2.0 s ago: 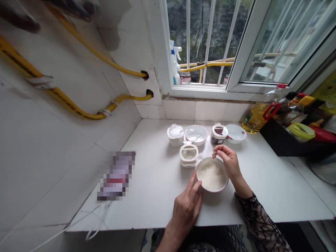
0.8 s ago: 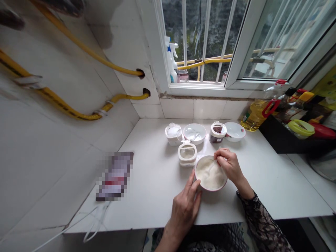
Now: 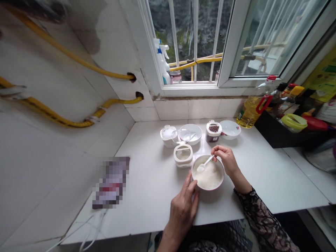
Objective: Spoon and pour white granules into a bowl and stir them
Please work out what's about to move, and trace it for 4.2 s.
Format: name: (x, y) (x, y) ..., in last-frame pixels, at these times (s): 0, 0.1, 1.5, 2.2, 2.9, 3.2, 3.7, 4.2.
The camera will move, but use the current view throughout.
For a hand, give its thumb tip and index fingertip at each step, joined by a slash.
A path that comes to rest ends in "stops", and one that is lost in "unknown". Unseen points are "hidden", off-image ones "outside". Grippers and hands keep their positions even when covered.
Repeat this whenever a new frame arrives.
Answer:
small white plastic spoon: (207, 162) (205, 159) (207, 166) (204, 169) (206, 160) (194, 149) (206, 160) (206, 164)
right hand: (215, 153)/(212, 154) (213, 151)/(211, 152) (215, 155)/(211, 160) (211, 160)/(207, 165) (214, 151)/(212, 153) (207, 149)/(203, 150) (215, 152)/(211, 156) (213, 155)/(210, 159)

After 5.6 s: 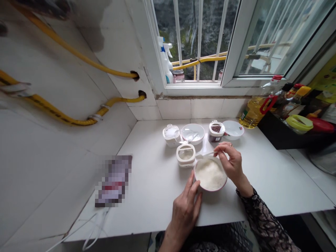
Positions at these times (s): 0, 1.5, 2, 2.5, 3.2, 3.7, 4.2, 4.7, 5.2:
small white plastic spoon: (206, 155) (208, 159) (194, 153) (205, 168) (208, 163) (208, 163) (199, 150) (212, 157) (207, 167)
right hand: (219, 151)/(212, 154) (218, 151)/(215, 152) (208, 155)/(199, 157) (211, 161)/(208, 165) (217, 154)/(213, 156) (217, 153)/(214, 155) (212, 147)/(208, 149) (221, 150)/(216, 154) (213, 159)/(210, 164)

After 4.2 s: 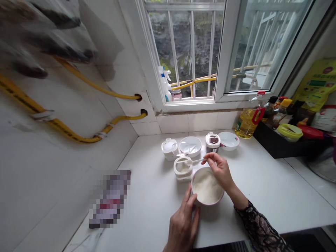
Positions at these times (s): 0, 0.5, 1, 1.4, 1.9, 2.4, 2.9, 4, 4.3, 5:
small white plastic spoon: (195, 162) (207, 168) (203, 179) (203, 178) (205, 177) (205, 176) (196, 159) (205, 176) stops
right hand: (207, 158)/(204, 160) (215, 161)/(211, 165) (209, 171)/(206, 176) (209, 171)/(206, 176) (212, 168)/(208, 171) (213, 165)/(209, 167) (207, 158)/(204, 159) (211, 169)/(207, 174) (210, 169)/(207, 174) (212, 166)/(209, 168)

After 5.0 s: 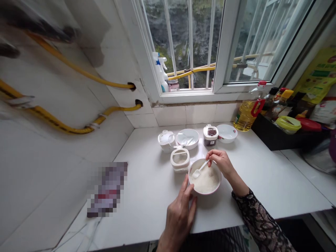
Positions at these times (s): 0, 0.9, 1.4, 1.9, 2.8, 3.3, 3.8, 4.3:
small white plastic spoon: (202, 167) (186, 157) (200, 173) (202, 167) (186, 160) (199, 169) (203, 167) (202, 164)
right hand: (210, 157)/(206, 159) (200, 157)/(193, 160) (205, 165)/(202, 171) (211, 157)/(207, 159) (198, 160)/(190, 162) (205, 162)/(201, 166) (210, 157)/(206, 160) (211, 155)/(207, 157)

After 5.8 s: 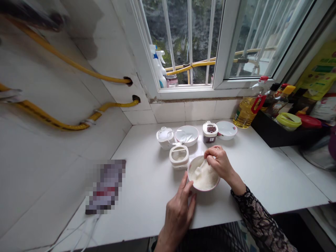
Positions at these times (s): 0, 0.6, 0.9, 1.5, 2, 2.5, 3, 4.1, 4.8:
small white plastic spoon: (202, 165) (202, 164) (202, 162) (186, 156) (198, 166) (200, 167) (202, 164) (203, 159) (200, 169)
right hand: (209, 156)/(205, 161) (210, 154)/(206, 157) (211, 153)/(207, 155) (198, 154)/(192, 157) (205, 159)/(201, 164) (209, 157)/(205, 161) (210, 154)/(207, 157) (209, 154)/(205, 158) (206, 160)/(203, 166)

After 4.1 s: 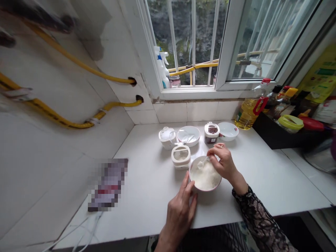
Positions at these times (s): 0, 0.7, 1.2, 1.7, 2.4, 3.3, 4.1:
small white plastic spoon: (205, 160) (201, 169) (204, 164) (186, 158) (199, 173) (200, 168) (193, 149)
right hand: (211, 155)/(207, 159) (208, 161)/(205, 166) (212, 154)/(208, 156) (199, 154)/(192, 158) (205, 163)/(203, 169) (208, 160)/(205, 164) (205, 149)/(200, 151)

